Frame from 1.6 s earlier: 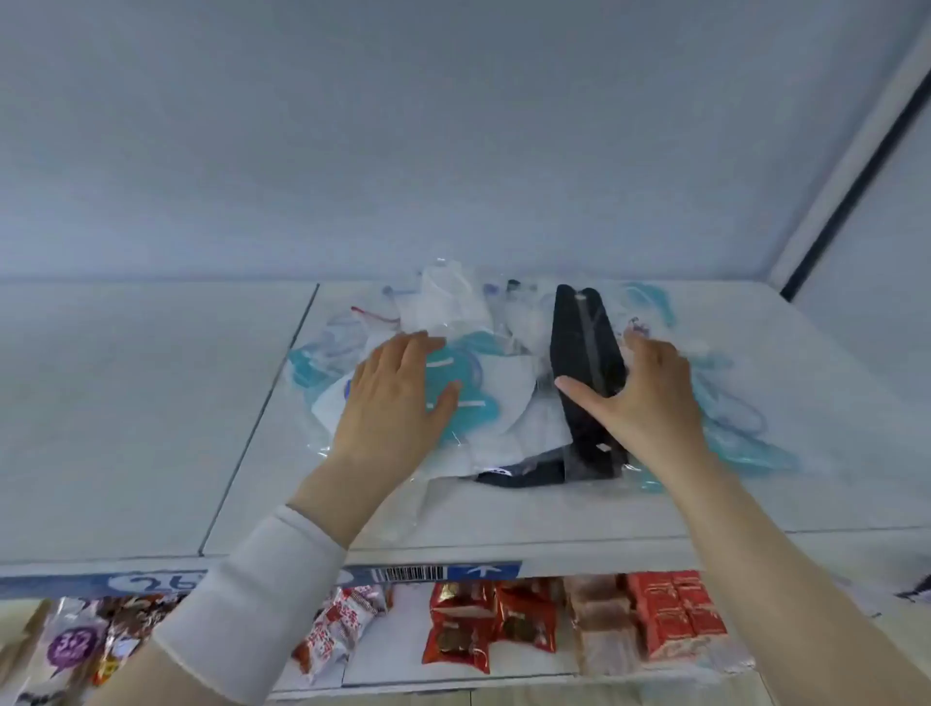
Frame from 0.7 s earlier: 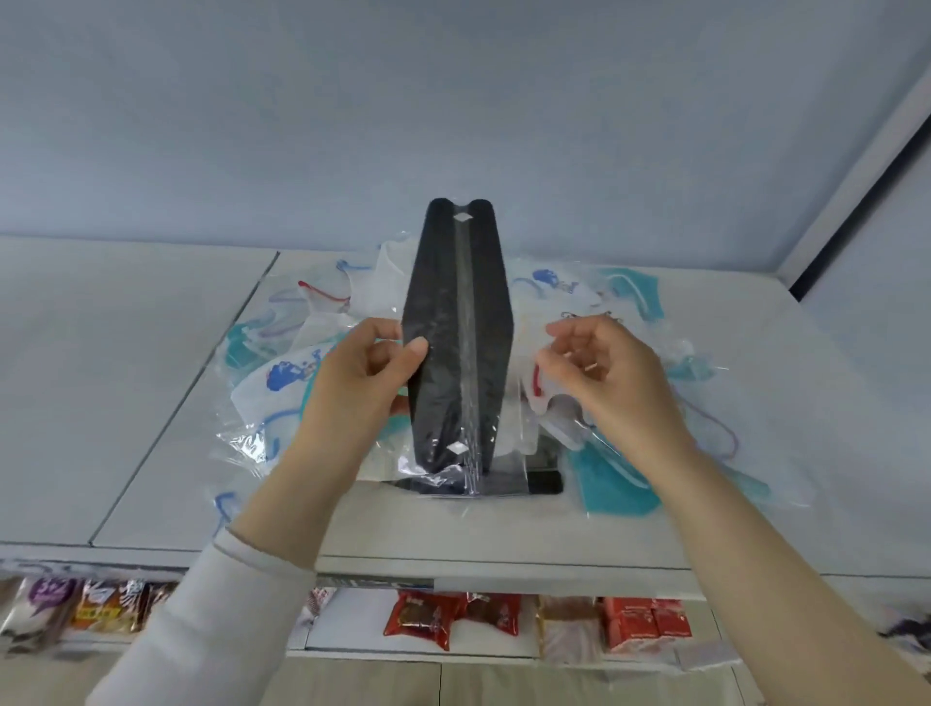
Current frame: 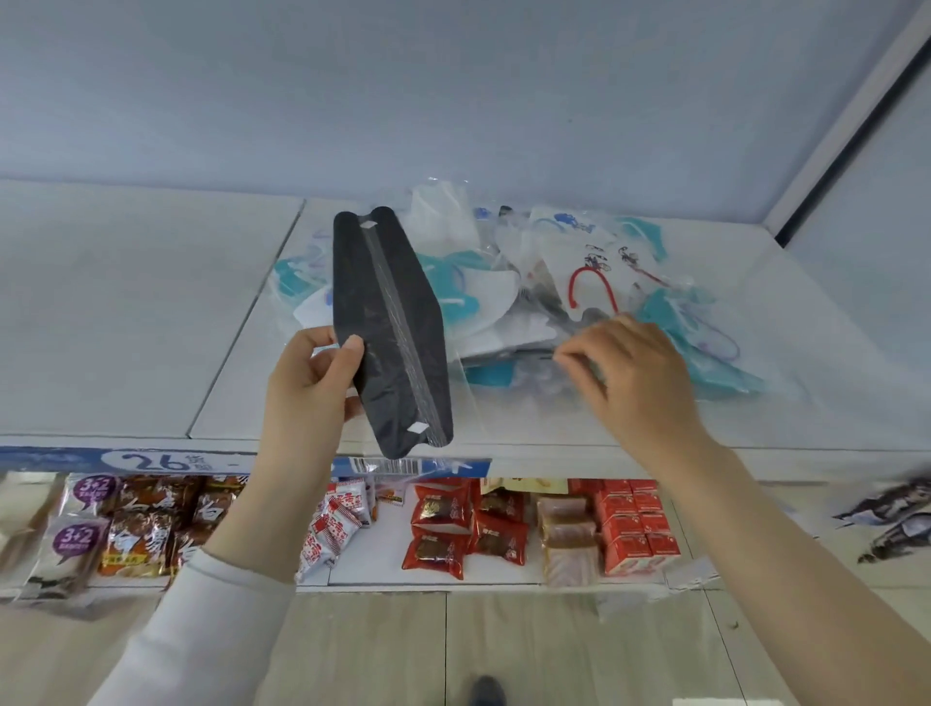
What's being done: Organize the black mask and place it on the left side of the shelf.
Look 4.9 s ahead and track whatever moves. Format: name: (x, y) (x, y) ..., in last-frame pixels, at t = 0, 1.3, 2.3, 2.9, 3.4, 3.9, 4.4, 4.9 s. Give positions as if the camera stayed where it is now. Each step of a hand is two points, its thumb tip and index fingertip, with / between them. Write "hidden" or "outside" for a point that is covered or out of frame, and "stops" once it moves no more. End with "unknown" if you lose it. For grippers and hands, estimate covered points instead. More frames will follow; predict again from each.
stack of black masks: (390, 332) (504, 297) (494, 301) (527, 264) (478, 297) (182, 667) outside outside
left hand: (348, 333)/(354, 332) (507, 313)/(509, 314) (479, 295)/(506, 277) (508, 275)/(504, 256) (471, 315)/(460, 291) (89, 682)/(98, 668) outside outside
right hand: (555, 351)/(565, 352) (598, 347)/(593, 340) (578, 356)/(568, 339) (555, 354)/(552, 325) (518, 381)/(518, 370) outside outside outside

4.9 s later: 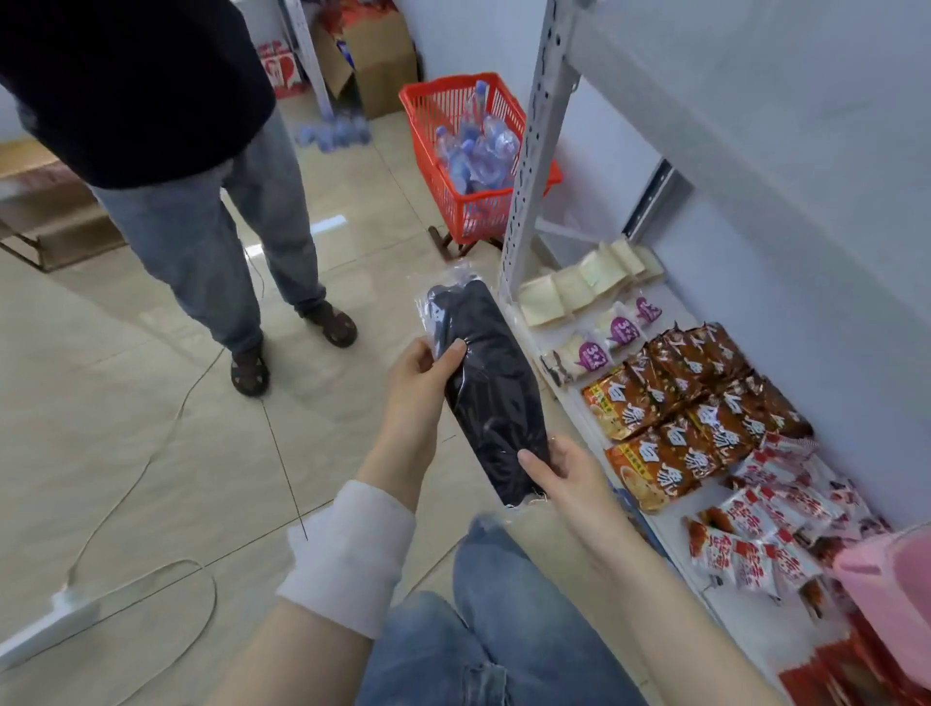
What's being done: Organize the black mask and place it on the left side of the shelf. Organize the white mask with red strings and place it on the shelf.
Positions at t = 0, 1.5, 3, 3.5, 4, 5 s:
stack of black masks: (487, 390) outside hidden hidden hidden hidden
left hand: (464, 343)/(467, 348) outside outside unknown
right hand: (517, 449)/(513, 441) outside/(847, 14) outside unknown

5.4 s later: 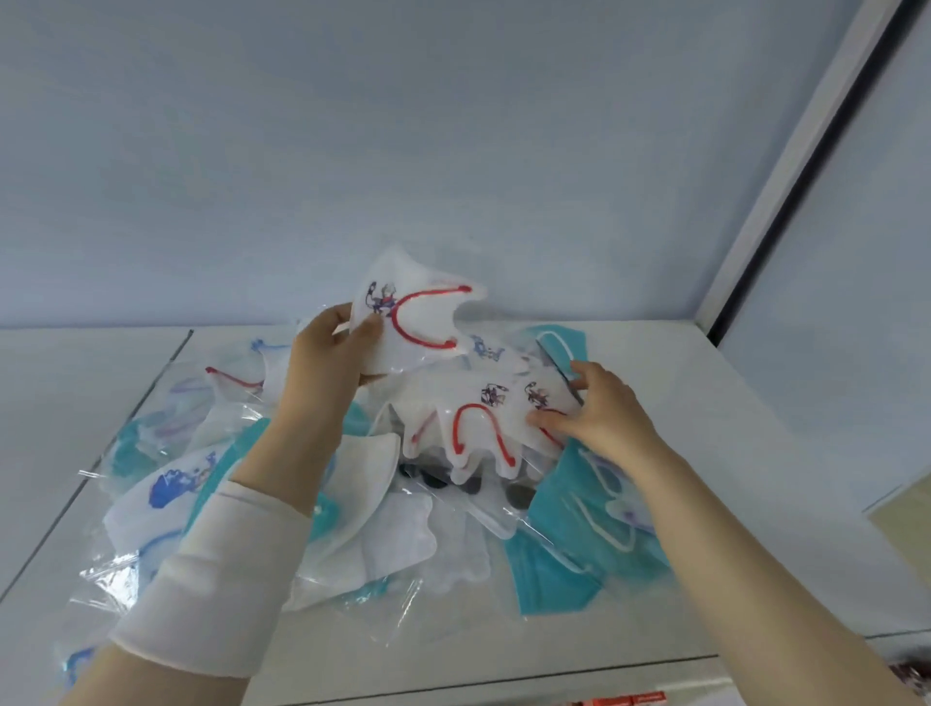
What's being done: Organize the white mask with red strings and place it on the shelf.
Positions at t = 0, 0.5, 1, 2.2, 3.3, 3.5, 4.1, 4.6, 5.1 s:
stack of white masks with red strings: (412, 310) (372, 315) (461, 349) (334, 322) (325, 330) (326, 334) (463, 362) (285, 345) (314, 352)
left hand: (375, 314)/(376, 309) (350, 333)/(340, 325) (440, 357)/(426, 333) (312, 344)/(297, 329) (311, 355)/(303, 329) (311, 355)/(303, 330) (410, 349)/(418, 326) (268, 348)/(252, 334) (295, 355)/(279, 340)
right hand: (521, 415)/(567, 362) (567, 301)/(585, 277) (445, 308)/(457, 236) (491, 367)/(504, 310) (489, 413)/(507, 355) (509, 361)/(503, 337) (448, 336)/(431, 260) (469, 463)/(476, 373) (517, 311)/(515, 281)

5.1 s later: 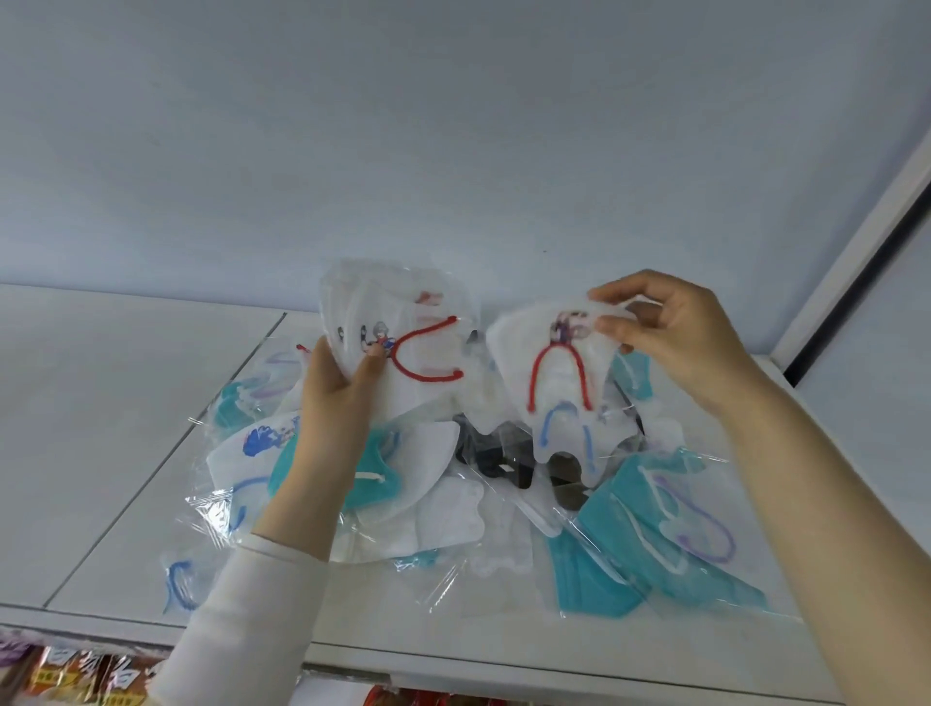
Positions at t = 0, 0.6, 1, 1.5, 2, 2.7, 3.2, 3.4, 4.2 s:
stack of white masks with red strings: (396, 338) (437, 407) (232, 453) (13, 490) (33, 484) outside outside outside outside
left hand: (380, 338)/(367, 325) (429, 411)/(406, 383) (238, 460)/(186, 415) (57, 495)/(36, 449) (75, 494)/(38, 474) outside outside outside outside
right hand: (587, 320)/(588, 291) (470, 345)/(526, 249) (286, 447)/(294, 421) (101, 496)/(107, 450) (131, 480)/(146, 459) outside outside outside outside

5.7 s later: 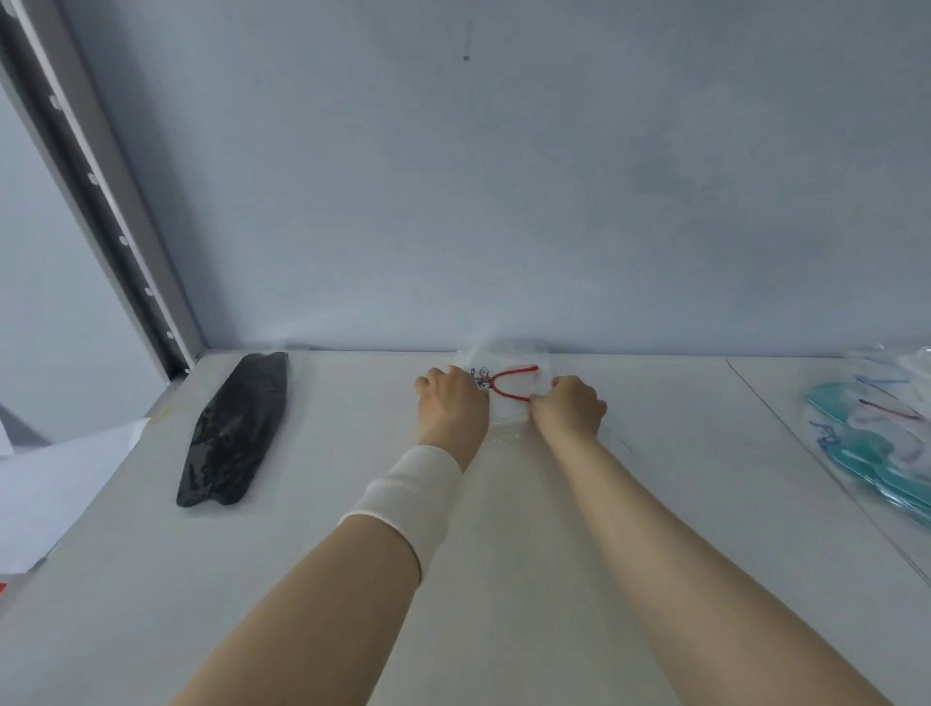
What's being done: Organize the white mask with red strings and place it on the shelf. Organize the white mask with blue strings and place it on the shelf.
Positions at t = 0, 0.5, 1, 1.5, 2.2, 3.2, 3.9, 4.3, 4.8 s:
left hand: (476, 383)/(456, 384) (613, 388)/(616, 346) outside outside outside outside outside outside/(928, 432) outside
right hand: (543, 395)/(553, 390) (701, 397)/(721, 363) outside outside outside outside outside outside outside

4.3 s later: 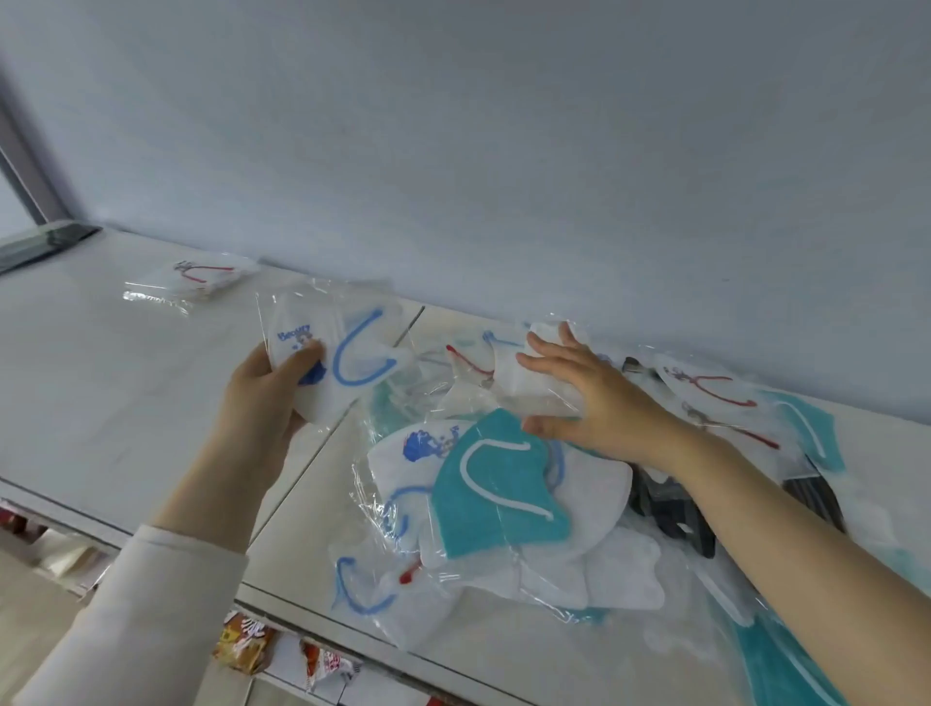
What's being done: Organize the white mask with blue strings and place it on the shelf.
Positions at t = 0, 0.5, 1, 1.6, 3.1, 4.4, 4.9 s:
stack of white masks with blue strings: (332, 349) (327, 371) (299, 366) (407, 393) (422, 336) (496, 343) (555, 381)
teal mask with white strings: (495, 488) (557, 416) (646, 416) stops
plain white mask in clear wrapper: (535, 364) (535, 364) (535, 364) hidden (542, 359) (763, 388) (767, 428)
left hand: (317, 342)/(316, 331) (311, 366)/(313, 360) (282, 361)/(278, 354) (374, 371)/(384, 366) (403, 328)/(404, 324) (475, 330)/(475, 328) (543, 372)/(532, 369)
right hand: (512, 425)/(507, 346) (534, 432)/(541, 368) (456, 495)/(435, 458) (492, 419)/(472, 426) (508, 382)/(561, 337) (813, 286)/(836, 298) (626, 386)/(633, 356)

